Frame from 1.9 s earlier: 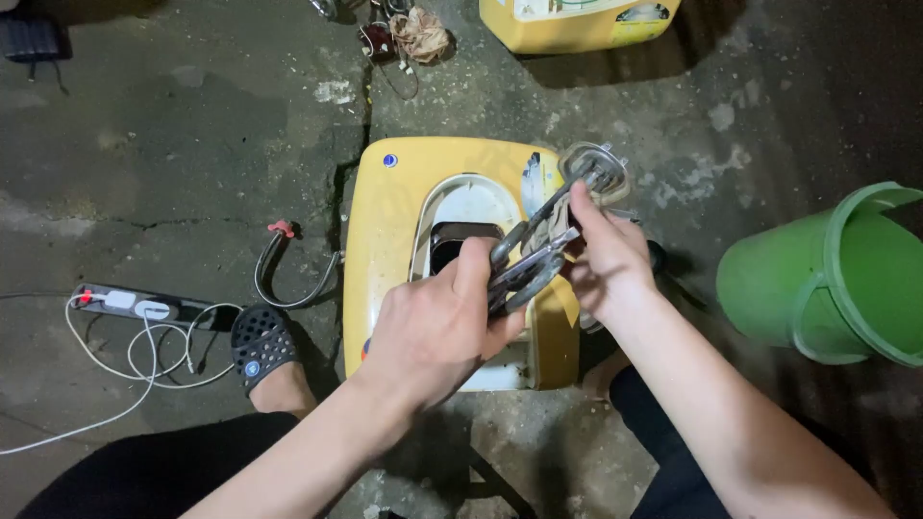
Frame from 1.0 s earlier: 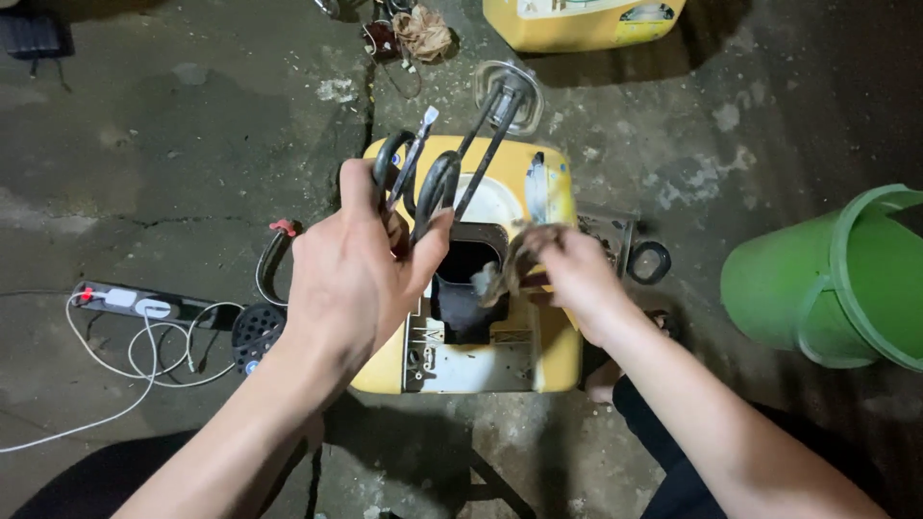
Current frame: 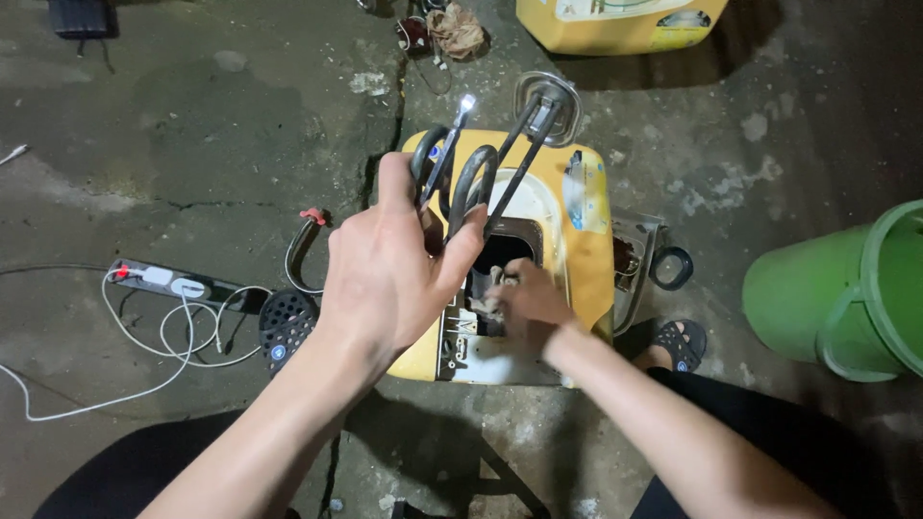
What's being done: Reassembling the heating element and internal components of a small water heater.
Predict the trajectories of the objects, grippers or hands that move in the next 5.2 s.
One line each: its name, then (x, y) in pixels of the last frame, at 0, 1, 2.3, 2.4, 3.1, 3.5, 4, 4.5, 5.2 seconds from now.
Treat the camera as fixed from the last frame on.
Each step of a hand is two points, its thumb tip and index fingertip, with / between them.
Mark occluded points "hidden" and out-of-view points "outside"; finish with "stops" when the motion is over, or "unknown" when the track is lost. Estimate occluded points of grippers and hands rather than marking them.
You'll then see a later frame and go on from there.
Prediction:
coiled metal heating element: (490, 163) (550, 188) (555, 255) (556, 256) (507, 241) (496, 224) (498, 209) (500, 219) (538, 259)
dirty beige rag: (499, 293) (548, 254) (674, 164) (684, 167) (717, 181) (567, 243) (576, 268) (580, 267) (625, 210)
screwdriver with orange and blue handle: (437, 170) (531, 199) (504, 273) (507, 272) (450, 249) (438, 213) (438, 203) (446, 211) (488, 255)
left hand: (474, 216)/(412, 187) (547, 247)/(503, 223) (516, 318)/(473, 273) (517, 319)/(471, 270) (470, 287)/(421, 251) (462, 266)/(411, 230) (465, 260)/(414, 223) (469, 265)/(417, 234) (507, 308)/(465, 276)
right hand: (488, 310)/(488, 299) (534, 241)/(541, 228) (747, 134)/(746, 119) (764, 139)/(756, 121) (769, 146)/(760, 131) (569, 268)/(566, 242) (570, 282)/(575, 272) (570, 273)/(579, 259) (585, 206)/(596, 182)

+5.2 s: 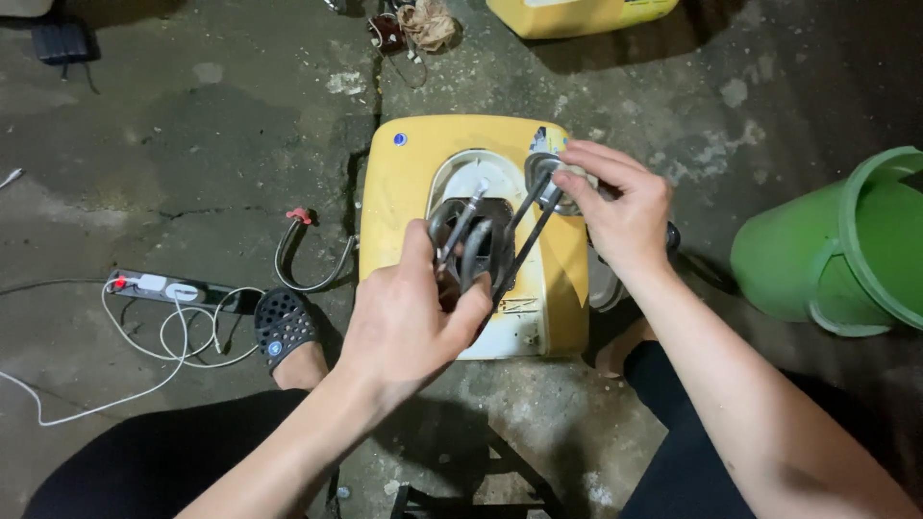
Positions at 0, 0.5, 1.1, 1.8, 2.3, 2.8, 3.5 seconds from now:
coiled metal heating element: (505, 235) (503, 230) (474, 218) (508, 255) (498, 225) (448, 185) (488, 224)
dirty beige rag: (594, 182) (587, 167) (593, 156) (604, 166) (593, 187) (555, 168) (522, 213)
screwdriver with orange and blue handle: (456, 235) (452, 231) (387, 250) (441, 373) (411, 199) (419, 194) (478, 210)
left hand: (477, 284)/(436, 257) (478, 277)/(433, 253) (435, 244)/(415, 234) (440, 272)/(442, 294) (436, 242)/(404, 213) (442, 233)/(389, 219) (494, 254)/(463, 235)
right hand: (555, 181)/(563, 156) (571, 187)/(590, 149) (582, 179)/(611, 123) (575, 162)/(604, 147) (570, 202)/(594, 179) (590, 157)/(567, 147) (503, 232)/(495, 184)

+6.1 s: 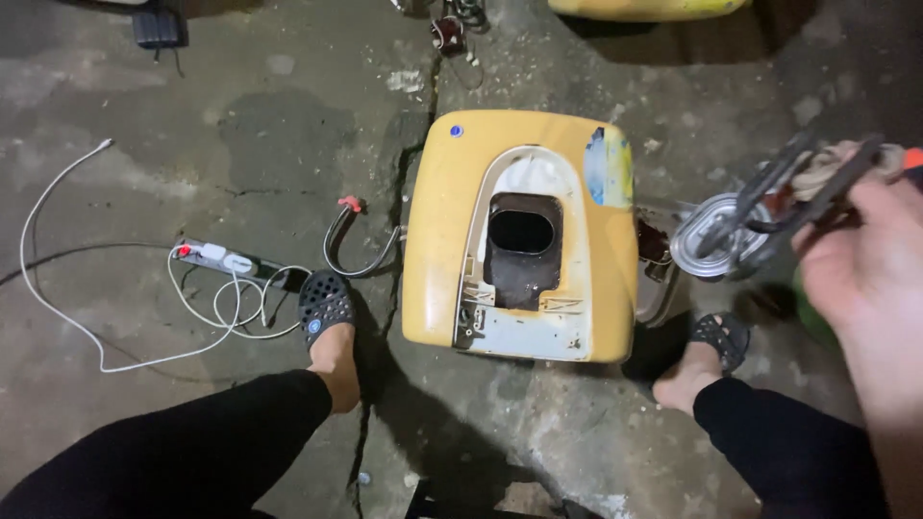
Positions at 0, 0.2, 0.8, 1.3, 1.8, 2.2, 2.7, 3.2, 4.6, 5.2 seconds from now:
coiled metal heating element: (772, 209) (768, 200) (762, 156) (669, 184) (694, 212) (605, 406) (480, 444) (648, 207) (591, 217) (576, 217)
dirty beige rag: (834, 170) (834, 156) (827, 102) (725, 138) (746, 173) (591, 308) (501, 439) (714, 154) (657, 186) (636, 223)
screwdriver with orange and blue handle: (910, 159) (922, 144) (878, 112) (838, 85) (884, 131) (667, 213) (540, 331) (824, 134) (779, 180) (595, 260)
left hand: (326, 347)/(329, 328) (318, 332)/(334, 316) (355, 311)/(366, 322) (499, 406)/(553, 374) (429, 444)/(448, 431) (337, 301)/(357, 324) (334, 320)/(336, 335) (547, 296)/(528, 212) (547, 221)/(574, 171) (547, 236)/(560, 208)
right hand: (846, 164)/(849, 145) (847, 149)/(848, 128) (848, 96)/(845, 82) (741, 123)/(733, 120) (769, 161)/(757, 153) (602, 313)/(587, 284) (509, 446)/(486, 418) (715, 146)/(704, 147) (659, 177)/(663, 150) (611, 224)/(620, 234)

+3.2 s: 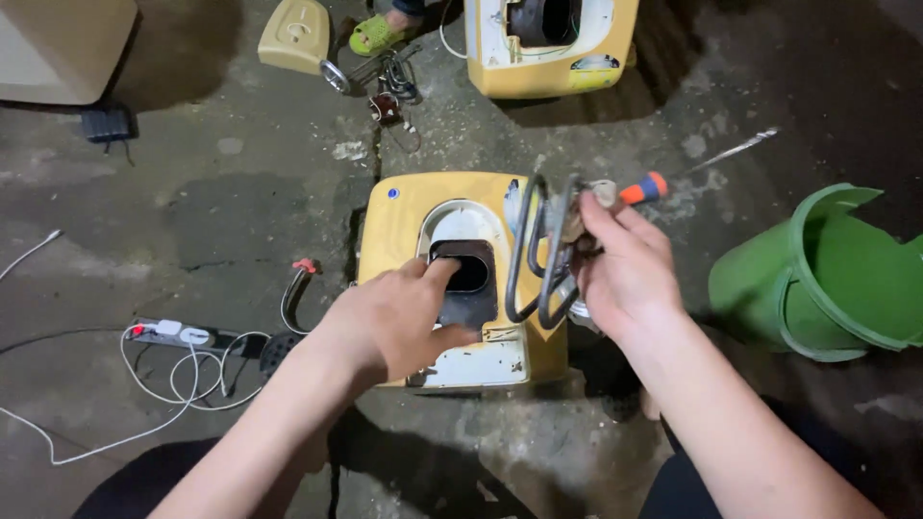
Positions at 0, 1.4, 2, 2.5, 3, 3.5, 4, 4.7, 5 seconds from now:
coiled metal heating element: (548, 252) (493, 267) (486, 268) (502, 313) (491, 319) (492, 233) (499, 218) (522, 256) (465, 357)
dirty beige rag: (588, 205) (540, 237) (534, 267) (557, 242) (532, 275) (528, 234) (533, 212) (552, 183) (447, 191)
screwdriver with orange and blue handle: (660, 183) (624, 224) (506, 302) (647, 172) (558, 194) (582, 205) (615, 204) (644, 122) (462, 121)
left hand: (475, 340)/(453, 266) (456, 275)/(476, 231) (463, 287)/(473, 261) (465, 315)/(498, 287) (451, 309)/(489, 288) (467, 249)/(470, 200) (484, 250)/(479, 198) (508, 292)/(495, 232) (547, 369)/(538, 326)
right hand: (585, 199)/(582, 200) (545, 228)/(536, 210) (514, 271)/(523, 278) (570, 227)/(564, 217) (538, 272)/(535, 254) (538, 223)/(520, 236) (541, 223)/(540, 227) (571, 174)/(579, 173) (438, 192)/(453, 183)

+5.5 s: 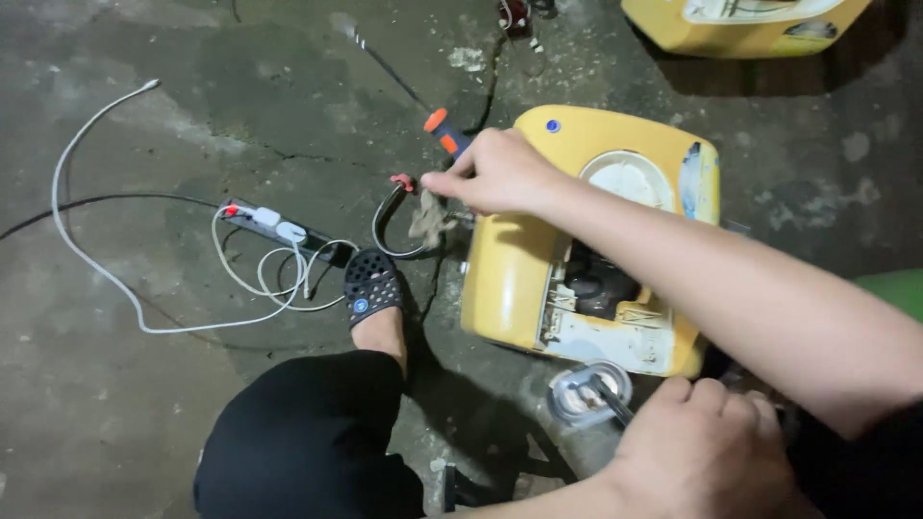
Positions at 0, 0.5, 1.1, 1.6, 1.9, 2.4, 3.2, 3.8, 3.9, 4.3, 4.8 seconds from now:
coiled metal heating element: (613, 401) (783, 318) (809, 269) (689, 271) (689, 361) (667, 359) (732, 253) (715, 263) (718, 260) (722, 266) (731, 260)
dirty beige rag: (428, 219) (442, 235) stops
screwdriver with orange and blue handle: (436, 120) (899, 171) (748, 249) (761, 239) (706, 253) (680, 257) (611, 274) (607, 282) (612, 287) (603, 301) (589, 266)
left hand: (770, 437)/(749, 420) (744, 377)/(742, 307) (771, 360)/(792, 330) (713, 269)/(716, 212) (697, 248)/(685, 200) (708, 226)/(681, 254) (596, 287)/(572, 305) (595, 302)/(575, 316) (603, 301)/(580, 316) (582, 320)/(578, 323) (563, 294)/(559, 297)
right hand: (434, 187)/(456, 193) (847, 207)/(791, 230) (758, 269)/(706, 300) (723, 297)/(723, 303) (680, 328)/(684, 343) (672, 354)/(680, 344) (787, 251)/(741, 229) (748, 259)/(721, 229) (745, 258)/(722, 227) (737, 256)/(717, 232) (737, 261)/(717, 250)

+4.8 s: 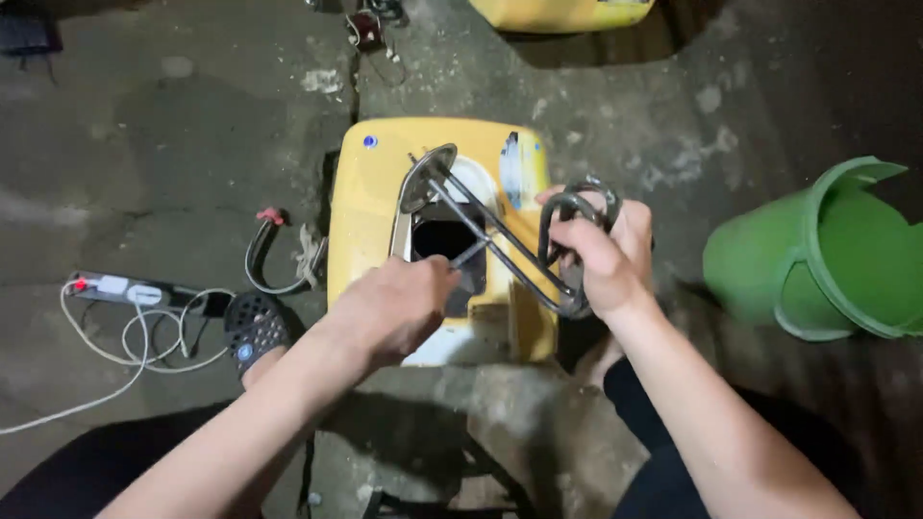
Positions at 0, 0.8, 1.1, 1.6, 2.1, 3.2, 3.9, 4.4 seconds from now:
coiled metal heating element: (516, 234) (513, 235) (486, 231) (465, 246) (468, 272) (464, 305) stops
screwdriver with orange and blue handle: (459, 261) (427, 228) (428, 231) (426, 226) (426, 224) (455, 274) (506, 301) (443, 297)
left hand: (435, 293)/(441, 296) (423, 263)/(416, 267) (423, 253)/(410, 266) (414, 248)/(402, 260) (413, 251)/(403, 262) (458, 286)/(451, 289) (498, 331)/(468, 368) (455, 311)/(433, 348)
right hand: (554, 231)/(546, 223) (544, 241)/(539, 232) (518, 250)/(521, 222) (496, 275)/(496, 241) (499, 341)/(506, 286) (487, 268)/(456, 254) (498, 235)/(546, 265) (650, 164)/(651, 234)

